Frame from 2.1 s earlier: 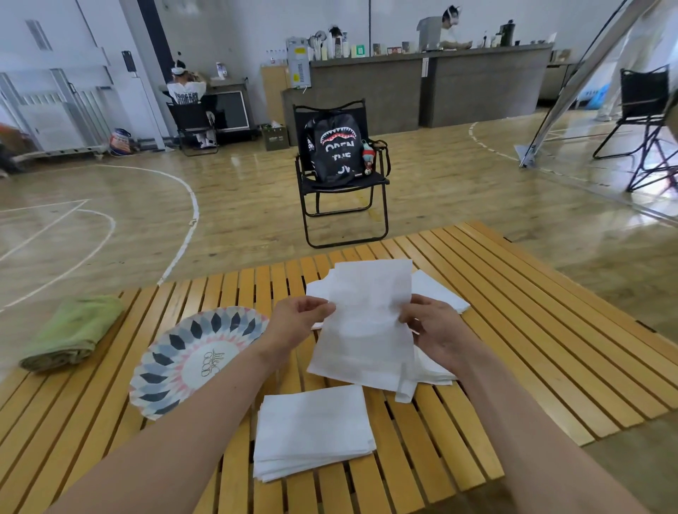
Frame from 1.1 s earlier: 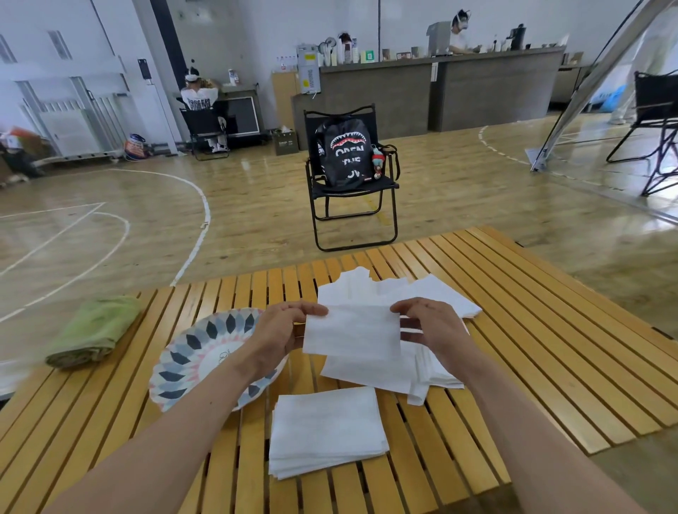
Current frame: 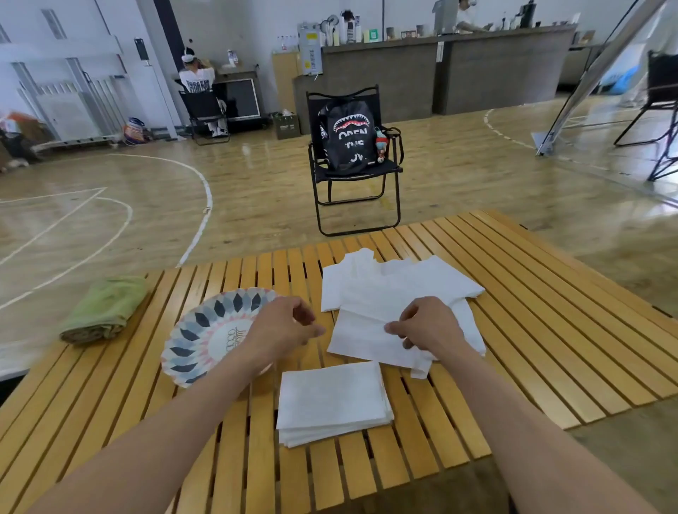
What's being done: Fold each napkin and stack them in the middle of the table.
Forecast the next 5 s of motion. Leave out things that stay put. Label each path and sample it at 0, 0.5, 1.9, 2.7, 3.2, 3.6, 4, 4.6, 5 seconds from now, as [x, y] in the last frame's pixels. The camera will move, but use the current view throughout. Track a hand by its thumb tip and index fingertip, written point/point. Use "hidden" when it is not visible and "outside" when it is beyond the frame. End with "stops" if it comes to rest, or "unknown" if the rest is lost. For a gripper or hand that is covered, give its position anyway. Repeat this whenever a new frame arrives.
white paper napkin: [369, 338] [372, 331] [330, 394] [332, 402] stops
white paper napkin: [387, 296] [387, 296] [387, 296] [387, 296] [387, 296] [411, 286] [417, 275] [390, 285] [360, 304]
left hand: [326, 330]/[315, 321] [347, 309]/[342, 305] [292, 370]/[284, 357] [300, 381]/[290, 354] [370, 270]/[370, 267] [394, 275]/[394, 269] [401, 263]/[393, 267] [350, 280]/[358, 267] [323, 288]/[334, 296]
right hand: [387, 329]/[401, 332] [406, 330]/[418, 319] [359, 375]/[380, 382] [373, 338]/[394, 351] [446, 291]/[459, 291] [439, 296]/[448, 288] [446, 284]/[437, 272] [431, 291]/[436, 254] [400, 280]/[399, 279]

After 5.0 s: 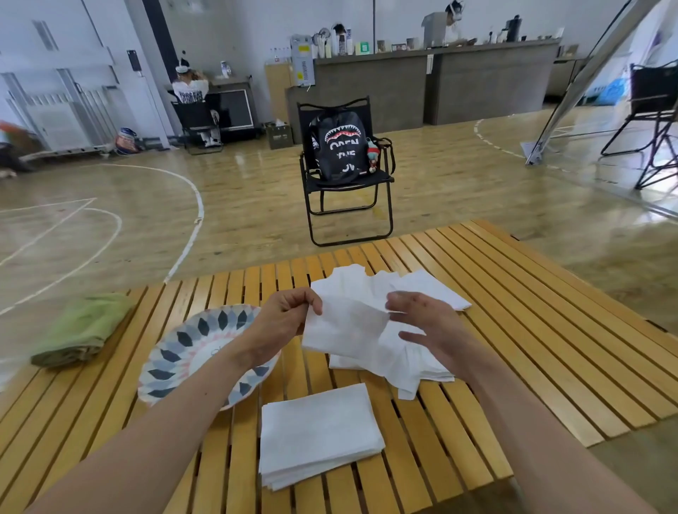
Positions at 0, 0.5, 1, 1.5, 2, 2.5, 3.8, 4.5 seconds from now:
white paper napkin: [345, 326] [322, 340] [320, 421] [321, 429] [320, 435] stops
white paper napkin: [434, 289] [434, 289] [434, 289] [434, 289] [423, 291] [408, 304] [354, 339] [362, 296]
left hand: [309, 307]/[319, 317] [283, 307]/[293, 316] [280, 407]/[277, 393] [293, 409]/[284, 387] [381, 295]/[378, 290] [390, 301]/[386, 292] [336, 347]/[323, 310] [335, 303]/[330, 281]
right hand: [387, 300]/[387, 298] [356, 333]/[350, 329] [349, 397]/[354, 381] [347, 401]/[368, 385] [436, 304]/[445, 293] [433, 312]/[433, 306] [373, 354]/[376, 340] [387, 279]/[390, 275]

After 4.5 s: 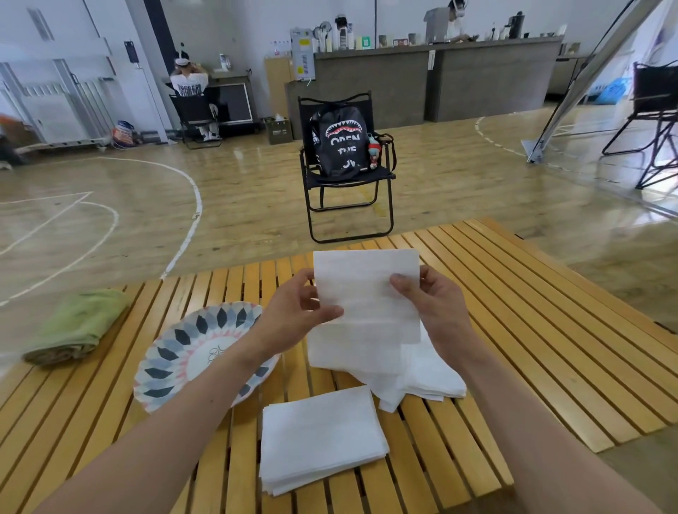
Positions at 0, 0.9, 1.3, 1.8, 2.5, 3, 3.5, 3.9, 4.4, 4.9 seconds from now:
white paper napkin: [367, 296] [336, 344] [318, 415] [324, 432] [322, 437] [322, 437] [322, 437] [322, 437] hidden hidden
white paper napkin: hidden hidden [346, 349] [346, 349] [346, 349] [342, 347] [338, 349] [330, 380] [319, 436] [335, 437]
left hand: [338, 303]/[333, 279] [279, 321]/[298, 322] [278, 399]/[267, 377] [289, 425]/[263, 397] [301, 343]/[293, 333] [307, 353]/[314, 339] [298, 366]/[309, 337] [297, 356]/[299, 358] [288, 416]/[270, 411] [328, 428]/[330, 404]
right hand: [394, 278]/[396, 274] [372, 325]/[365, 323] [355, 401]/[368, 387] [355, 420]/[376, 402] [379, 336]/[382, 330] [362, 361]/[366, 340] [372, 344]/[369, 341] [356, 354]/[358, 353] [360, 420]/[379, 428] [434, 363]/[465, 364]

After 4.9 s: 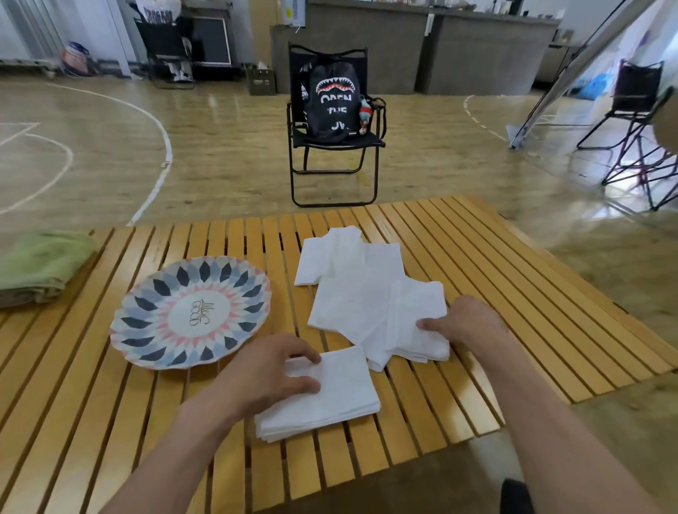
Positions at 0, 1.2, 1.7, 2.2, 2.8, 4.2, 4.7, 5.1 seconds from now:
white paper napkin: [416, 316] [335, 340] [328, 341] [327, 331] [320, 321] [312, 358] [318, 351] [317, 346]
white paper napkin: hidden [337, 318] [332, 317] [330, 305] [333, 294] [394, 300] [382, 291] [342, 272]
left hand: [320, 381]/[321, 359] [299, 308]/[291, 288] [290, 305]/[276, 283] [294, 333]/[294, 285] [288, 315]/[293, 295] [294, 335]/[286, 313] [292, 333]/[286, 308] [271, 324]/[285, 322]
right hand: [421, 326]/[452, 328] [355, 304]/[358, 281] [366, 314]/[358, 301] [377, 318]/[359, 284] [383, 300]/[358, 278] [430, 288]/[417, 291] [407, 280]/[407, 262] [380, 270]/[375, 261]

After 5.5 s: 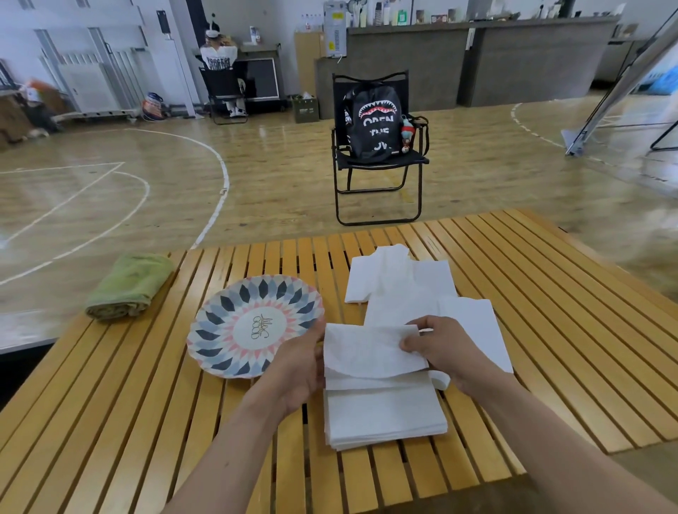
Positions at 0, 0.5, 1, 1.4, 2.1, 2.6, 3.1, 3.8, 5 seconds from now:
white paper napkin: [371, 383] [375, 393] [385, 396] [383, 415] hidden hidden hidden hidden hidden
white paper napkin: [373, 351] [377, 364] [386, 368] [385, 399] [383, 412] stops
white paper napkin: hidden hidden hidden [433, 340] [433, 340] [433, 340] [435, 342] [426, 305] [393, 340]
left hand: [327, 319]/[343, 334] [346, 349]/[346, 335] [344, 351]/[347, 342] [347, 378]/[345, 369] [384, 406]/[385, 382] [379, 399]/[380, 377] [368, 371]/[371, 359] [365, 343]/[355, 316] [329, 319]/[351, 318]
right hand: [402, 345]/[403, 332] [397, 351]/[400, 333] [412, 350]/[409, 340] [413, 390]/[439, 382] [501, 343]/[514, 340] [442, 341]/[456, 317] [438, 344]/[441, 334] [439, 306]/[442, 300] [435, 316]/[424, 318]

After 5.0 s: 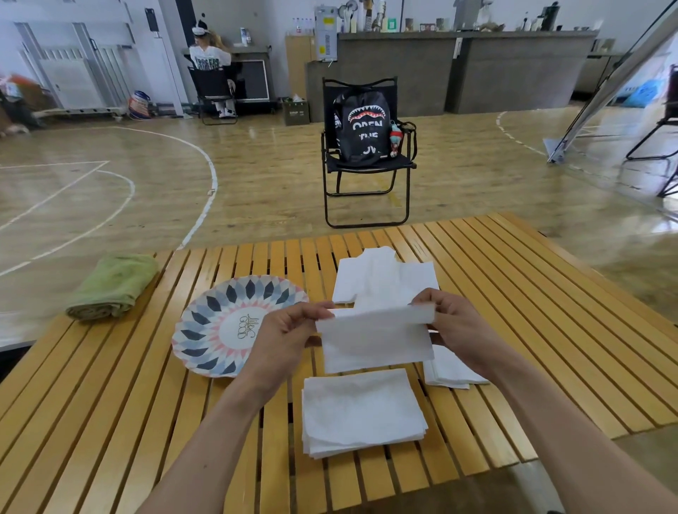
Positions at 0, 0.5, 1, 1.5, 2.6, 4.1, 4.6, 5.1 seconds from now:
white paper napkin: [376, 337] [367, 351] [358, 407] [362, 412] [362, 412] hidden hidden hidden
white paper napkin: hidden hidden [387, 322] [387, 322] [357, 345] [367, 402] [363, 411] [367, 406]
left hand: [315, 319]/[337, 317] [324, 326]/[323, 310] [313, 381]/[305, 374] [324, 374]/[304, 357] [324, 301]/[317, 273] [328, 387]/[322, 395] [329, 395]/[326, 383] [335, 380]/[331, 366]
right hand: [418, 315]/[408, 317] [404, 311]/[398, 317] [391, 380]/[398, 361] [397, 353]/[408, 328] [403, 295]/[397, 301] [395, 374]/[402, 376] [393, 387]/[396, 372] [380, 320]/[395, 318]

